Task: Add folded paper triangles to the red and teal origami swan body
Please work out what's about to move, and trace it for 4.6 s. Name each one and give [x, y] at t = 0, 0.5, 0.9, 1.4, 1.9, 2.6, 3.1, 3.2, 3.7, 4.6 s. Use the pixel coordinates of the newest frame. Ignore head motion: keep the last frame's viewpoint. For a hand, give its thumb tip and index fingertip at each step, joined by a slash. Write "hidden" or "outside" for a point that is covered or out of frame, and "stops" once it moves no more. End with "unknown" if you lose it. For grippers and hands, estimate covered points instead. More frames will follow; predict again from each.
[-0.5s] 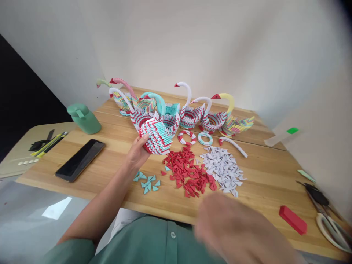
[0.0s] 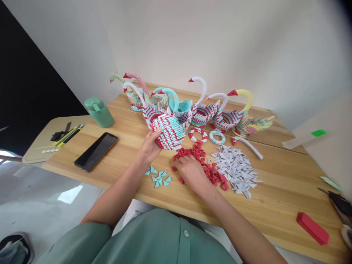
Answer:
red, white and teal origami swan body: [168, 132] [168, 131] [168, 132] [171, 136] [173, 137] [174, 138] [175, 139] [175, 140] [177, 140] [178, 143]
pile of red paper triangles: [200, 164] [200, 164] [198, 163] [195, 166] [199, 172] stops
teal paper triangle: [174, 166] [169, 165] [168, 180] stops
left hand: [162, 128]/[165, 124] [161, 127]/[164, 124] [162, 128]/[165, 124] [167, 131]/[169, 128] [169, 133]/[171, 129] [170, 134]/[171, 130] [172, 135]/[173, 130] [172, 135]/[173, 131] [173, 136]/[175, 133] [175, 139]/[177, 136]
right hand: [179, 167]/[174, 166] [174, 163]/[168, 163] [174, 184]/[169, 172] [200, 174]/[196, 174] [217, 209]/[224, 189] [234, 189]/[224, 177] [232, 175]/[222, 165] [227, 167]/[218, 161] [221, 166]/[218, 165] [216, 169]/[211, 167]

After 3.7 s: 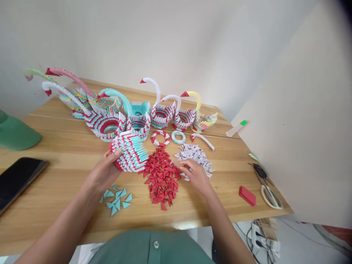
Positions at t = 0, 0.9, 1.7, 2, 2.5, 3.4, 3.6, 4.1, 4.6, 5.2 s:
red, white and teal origami swan body: [129, 152] [132, 155] [143, 151] [140, 150] [141, 150] [141, 152] [140, 152] [143, 154] stops
red paper triangle: hidden hidden hidden hidden hidden [183, 170] [183, 170] [181, 165] [167, 156] [167, 159]
left hand: [123, 148]/[127, 143] [126, 151]/[131, 146] [137, 148]/[141, 144] [133, 148]/[137, 144] [135, 149]/[139, 144] [136, 149]/[139, 145] [135, 148]/[139, 144] [139, 153]/[143, 149] [138, 154]/[142, 145] [141, 156]/[144, 148]
right hand: [182, 166]/[179, 166] [176, 172]/[171, 171] [163, 209]/[164, 207] [173, 189]/[170, 186] [165, 178]/[160, 177] [183, 174]/[182, 169] [184, 172]/[183, 168] [182, 166]/[181, 166] [170, 157]/[171, 156] [167, 161]/[170, 161]

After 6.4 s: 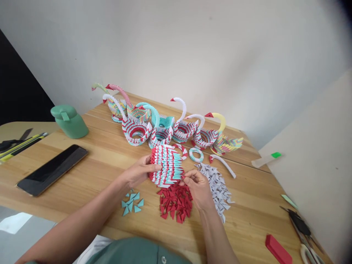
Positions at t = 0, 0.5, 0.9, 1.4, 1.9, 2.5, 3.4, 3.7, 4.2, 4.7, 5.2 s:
right hand: [183, 178]/[185, 177] [182, 177]/[184, 177] [181, 179]/[183, 179] [180, 182]/[181, 183] [181, 177]/[182, 176] [182, 177]/[183, 178] [183, 177]/[183, 177] [183, 176]/[183, 177] [182, 179]/[182, 179] [190, 172]/[185, 168] [185, 173]/[182, 168]

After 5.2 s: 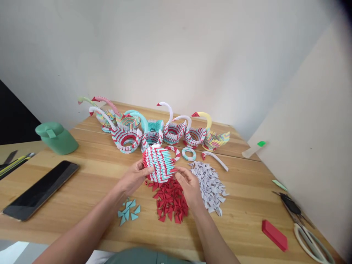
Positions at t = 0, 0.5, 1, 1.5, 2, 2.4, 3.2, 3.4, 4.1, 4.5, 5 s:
red, white and teal origami swan body: [158, 164] [159, 165] [151, 158] [145, 154] [146, 155] [148, 157] [156, 165] [155, 165] [145, 156] stops
red paper triangle: hidden hidden hidden hidden hidden [181, 166] [178, 174] [178, 175] [181, 198] hidden hidden
left hand: [154, 167]/[157, 161] [158, 171]/[158, 163] [149, 163]/[149, 154] [144, 157]/[144, 150] [145, 157]/[145, 150] [146, 158]/[146, 151] [153, 166]/[154, 161] [151, 165]/[154, 158] [142, 155]/[144, 151] stops
right hand: [176, 173]/[173, 168] [170, 176]/[168, 174] [182, 169]/[182, 167] [178, 195]/[177, 198] [181, 172]/[177, 172] [183, 169]/[176, 164] [179, 173]/[180, 173] [180, 173]/[181, 173] [180, 198]/[181, 202] [184, 215]/[181, 215] [194, 193]/[189, 193]

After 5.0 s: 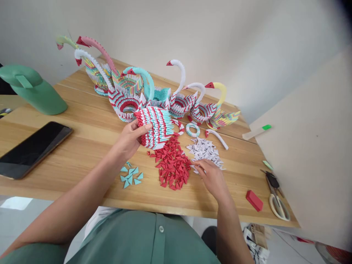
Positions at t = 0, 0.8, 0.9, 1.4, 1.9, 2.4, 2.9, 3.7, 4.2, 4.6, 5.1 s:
red, white and teal origami swan body: [155, 127] [160, 132] [162, 133] [163, 134] [160, 132] [153, 126] [157, 129] [159, 132] [161, 133] [165, 136] [168, 138]
red paper triangle: hidden hidden hidden hidden hidden hidden [181, 141] [190, 143] [193, 143] [188, 146] [185, 146]
left hand: [153, 125]/[154, 120] [158, 130]/[158, 125] [159, 132]/[159, 126] [160, 133]/[160, 128] [157, 130]/[157, 125] [151, 122]/[151, 119] [153, 126]/[154, 120] [157, 129]/[157, 125] [159, 130]/[158, 127] [161, 136]/[163, 128] [164, 140]/[166, 131]
right hand: [196, 166]/[191, 166] [194, 160]/[192, 159] [193, 159]/[191, 153] [192, 156]/[193, 155] [193, 160]/[191, 161] [193, 151]/[187, 151] [183, 142]/[181, 143] [190, 144]/[188, 142] [195, 139]/[192, 140] [190, 145]/[189, 147] [188, 146]/[188, 145]

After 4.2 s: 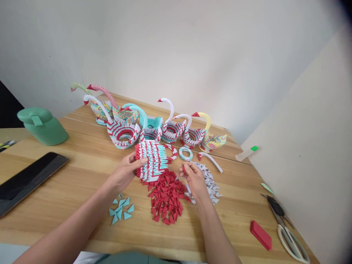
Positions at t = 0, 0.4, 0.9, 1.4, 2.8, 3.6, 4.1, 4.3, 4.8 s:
red, white and teal origami swan body: [151, 161] [155, 163] [157, 165] stops
red paper triangle: [184, 168] [178, 172] [175, 172] [173, 173] [175, 177] stops
left hand: [148, 159]/[149, 154] [151, 163]/[153, 155] [154, 168]/[157, 157] [154, 168]/[156, 158] [155, 170]/[157, 159] [156, 171]/[157, 163] stops
right hand: [185, 165]/[183, 165] [180, 170]/[180, 172] [178, 172]/[179, 171] [172, 176]/[173, 172] [176, 176]/[176, 176] stops

